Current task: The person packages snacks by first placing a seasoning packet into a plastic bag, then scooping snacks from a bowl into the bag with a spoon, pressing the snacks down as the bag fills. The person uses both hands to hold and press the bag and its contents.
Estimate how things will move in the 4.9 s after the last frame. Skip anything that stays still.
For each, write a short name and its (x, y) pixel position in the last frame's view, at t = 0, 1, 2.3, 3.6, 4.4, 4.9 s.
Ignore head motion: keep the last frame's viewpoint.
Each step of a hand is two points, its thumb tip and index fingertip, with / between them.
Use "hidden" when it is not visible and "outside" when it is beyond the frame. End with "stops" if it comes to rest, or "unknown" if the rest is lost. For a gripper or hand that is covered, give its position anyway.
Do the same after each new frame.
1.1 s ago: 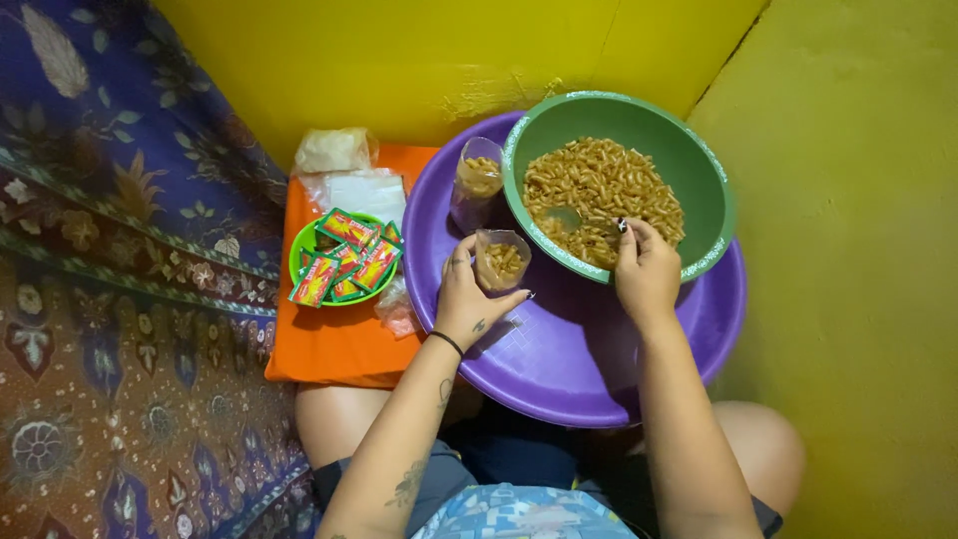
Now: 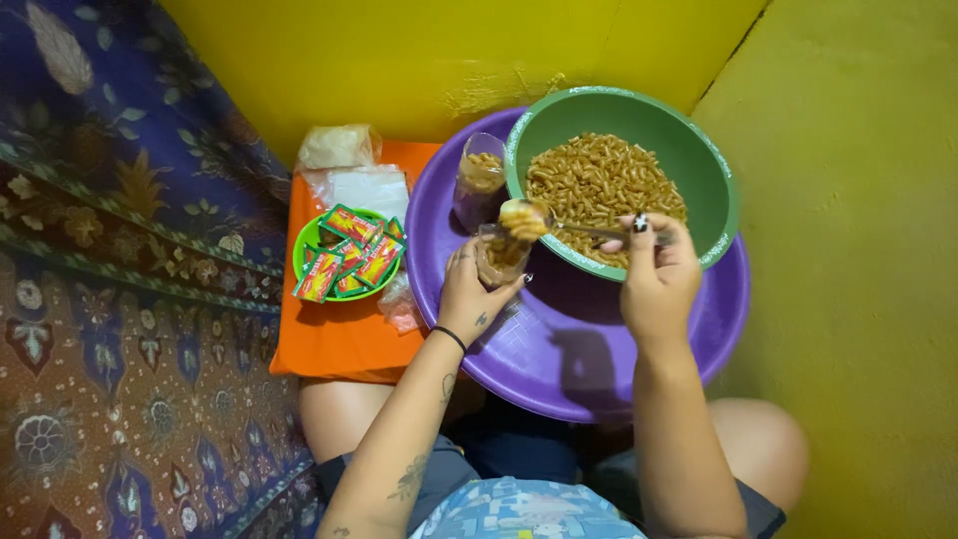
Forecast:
metal spoon: (566, 226) (541, 262) (578, 227) (548, 257) (584, 205) (599, 229)
right hand: (643, 222)/(636, 220) (571, 280)/(560, 284) (625, 238)/(616, 229) (588, 276)/(574, 272) (654, 236)/(636, 229) (645, 238)/(639, 233)

